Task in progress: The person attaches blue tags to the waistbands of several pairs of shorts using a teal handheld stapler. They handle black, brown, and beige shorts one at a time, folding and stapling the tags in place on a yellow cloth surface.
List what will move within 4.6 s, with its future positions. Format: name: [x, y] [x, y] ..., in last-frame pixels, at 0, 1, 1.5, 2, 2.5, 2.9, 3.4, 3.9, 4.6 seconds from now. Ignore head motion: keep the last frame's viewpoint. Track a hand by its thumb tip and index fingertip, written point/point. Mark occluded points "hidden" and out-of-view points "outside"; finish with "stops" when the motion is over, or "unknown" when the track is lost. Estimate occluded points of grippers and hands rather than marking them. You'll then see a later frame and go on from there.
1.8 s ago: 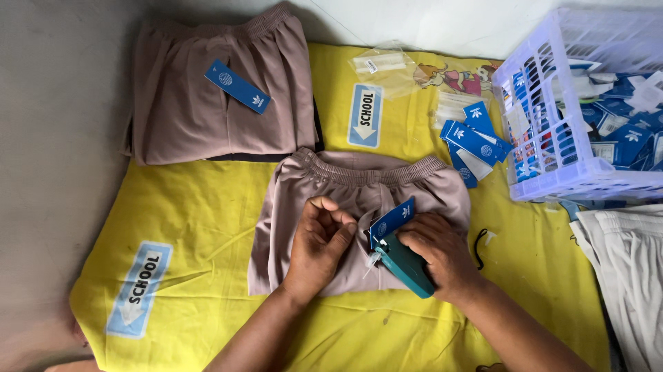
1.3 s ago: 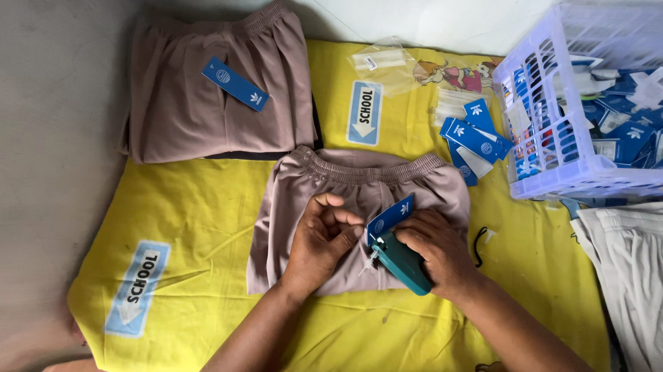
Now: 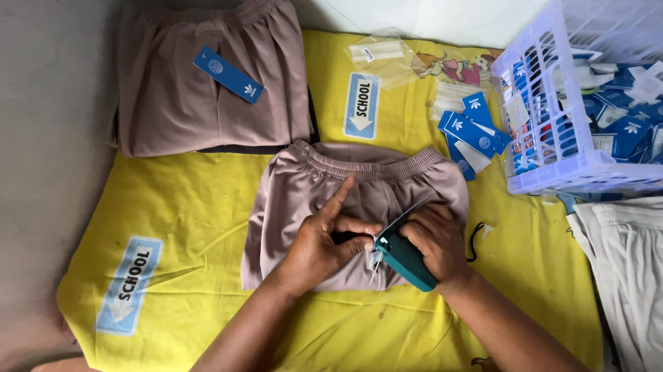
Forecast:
brown shorts: [354, 215] [355, 215] [360, 214] [366, 215] [370, 214] [371, 214] [369, 214] [370, 215] [364, 215]
left hand: [377, 247]/[356, 176] [375, 248]/[356, 177] [373, 263]/[365, 251] [375, 250]/[382, 249] [380, 246]/[382, 241] [381, 248]/[383, 244] [381, 248]/[382, 240] [379, 247]/[382, 245] [363, 235]/[354, 223]
right hand: [403, 233]/[396, 239] [398, 233]/[393, 241] [402, 234]/[397, 230] [400, 242]/[398, 230] [401, 242]/[399, 228] [403, 240]/[400, 228] [404, 238]/[400, 226] [406, 237]/[400, 227] [409, 236]/[413, 242]

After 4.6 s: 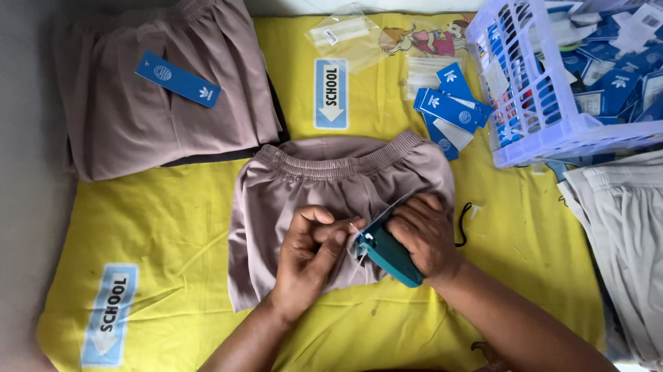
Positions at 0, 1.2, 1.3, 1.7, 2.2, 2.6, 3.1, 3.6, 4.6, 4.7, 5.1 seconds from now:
brown shorts: [340, 215] [340, 219] [343, 218] [348, 220] [324, 227] [300, 234] [196, 139] [154, 67] [160, 68] [164, 72] [159, 74]
teal tagging gun: [392, 255] [451, 242] [465, 221] [490, 196] [509, 191] stops
blue paper tag: [390, 211] [377, 213] [379, 215] [380, 219] [371, 219] [342, 235] [256, 143] [202, 68] [190, 78] [199, 83] [198, 79]
left hand: [341, 237]/[330, 225] [351, 235]/[323, 193] [350, 237]/[329, 202] [276, 220]/[228, 193] [237, 223]/[228, 188] [201, 239]/[184, 190] [45, 131]/[1, 77] [7, 56]/outside [154, 76]/[120, 39] [153, 75]/[118, 36] [167, 92]/[113, 31]
right hand: [389, 232]/[395, 237] [454, 219]/[443, 214] [471, 216]/[471, 200] [490, 221]/[519, 181] [419, 209]/[442, 193] [377, 202]/[381, 201] [293, 105]/[300, 78] [232, 45]/[255, 16] [199, 80]/[191, 44] [204, 94]/[201, 62] [202, 64]/[210, 48]

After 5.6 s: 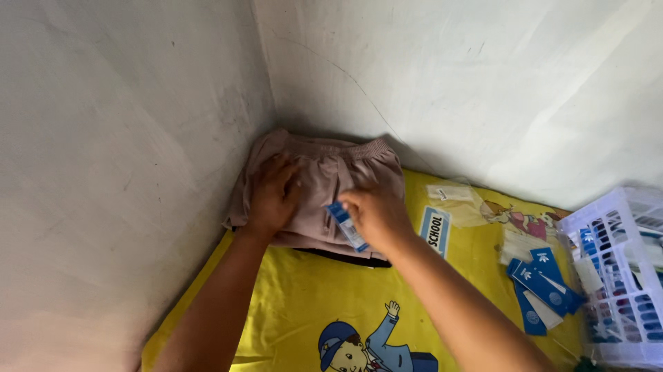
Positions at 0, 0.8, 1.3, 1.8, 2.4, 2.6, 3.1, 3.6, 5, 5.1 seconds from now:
brown shorts: [322, 190] [322, 191] [323, 191] [319, 192] [315, 187] [317, 177] stops
blue paper tag: [347, 226] [341, 216] [335, 235] stops
left hand: [299, 181]/[303, 159] [326, 203]/[335, 188] [316, 198]/[319, 165] [313, 193]/[286, 162] [318, 200]/[292, 168] [335, 245]/[304, 206] [413, 364]/[393, 311] outside outside outside
right hand: [345, 204]/[336, 204] [340, 197]/[345, 206] [323, 198]/[334, 164] [341, 183]/[358, 155] [377, 214]/[394, 182] [392, 267]/[406, 228] outside/[453, 333] outside outside outside

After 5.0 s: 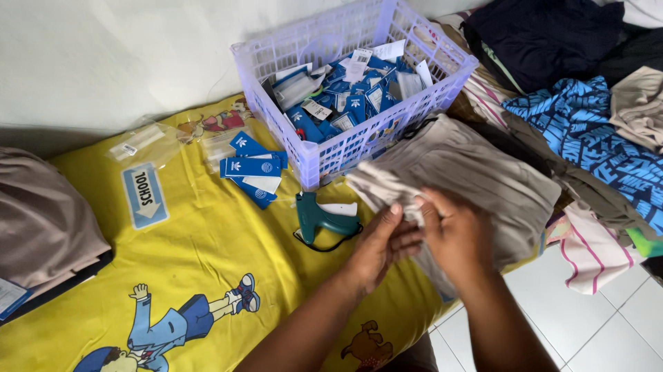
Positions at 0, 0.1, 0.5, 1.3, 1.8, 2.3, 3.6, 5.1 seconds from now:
beige shorts: [466, 196] [459, 197] [448, 209] [384, 269] [363, 319] [214, 331] [162, 298] [167, 294]
left hand: [400, 201]/[396, 207] [393, 197]/[389, 207] [391, 213]/[398, 217] [345, 280]/[339, 251] [330, 360]/[343, 334] outside/[128, 364] [173, 285]/[169, 274] [184, 270]/[174, 261]
right hand: [421, 204]/[424, 194] [411, 211]/[411, 205] [456, 180]/[445, 188] [407, 206]/[421, 179] [395, 219]/[390, 194] [266, 245]/[257, 236] [202, 246]/[201, 245] [197, 255]/[189, 244]

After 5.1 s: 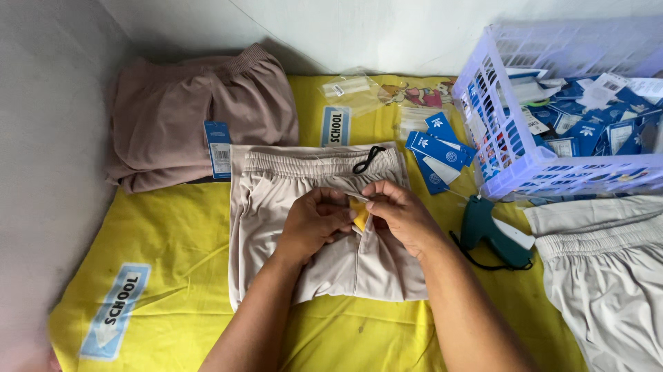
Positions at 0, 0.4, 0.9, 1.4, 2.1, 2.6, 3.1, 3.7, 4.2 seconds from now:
beige shorts: [326, 225] [325, 226] [329, 226] [326, 223] [325, 225] [313, 223] [317, 223] stops
blue paper tag: [437, 150] [437, 150] [437, 150] [426, 142] [409, 158] [358, 203] [373, 190] [366, 187] [370, 202]
left hand: [353, 214]/[343, 201] [347, 212]/[340, 199] [344, 206]/[330, 192] [343, 204]/[337, 193] [347, 206]/[350, 197] [350, 209]/[338, 180] [344, 210]/[329, 180] stops
right hand: [366, 207]/[362, 193] [366, 210]/[364, 194] [400, 166]/[400, 160] [432, 147]/[437, 132] [419, 149]/[425, 141] [367, 186]/[370, 188] [381, 180]/[387, 184] [360, 190]/[367, 191] [370, 207]/[373, 191]

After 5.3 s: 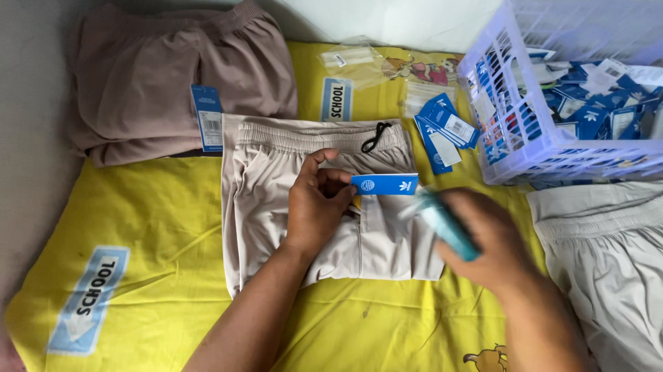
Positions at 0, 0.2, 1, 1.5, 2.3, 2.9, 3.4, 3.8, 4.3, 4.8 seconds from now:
teal tagging gun: [446, 225] [396, 221] [387, 212] [389, 209] [398, 208] [391, 205] [397, 203] [393, 204] [393, 205] [417, 208]
left hand: [353, 190]/[336, 155] [353, 192]/[336, 153] [357, 194]/[336, 145] [354, 204]/[333, 140] [354, 187]/[316, 142] [369, 206]/[336, 144] [368, 201]/[341, 139] [369, 203]/[342, 139] [369, 205]/[341, 139] [357, 197]/[324, 137]
right hand: [445, 241]/[437, 199] [403, 230]/[393, 202] [401, 218]/[382, 194] [393, 216]/[380, 189] [382, 204]/[387, 193] [380, 212]/[384, 200] [380, 209]/[384, 201] [379, 206]/[392, 205] [378, 205]/[394, 205] [425, 212]/[414, 197]

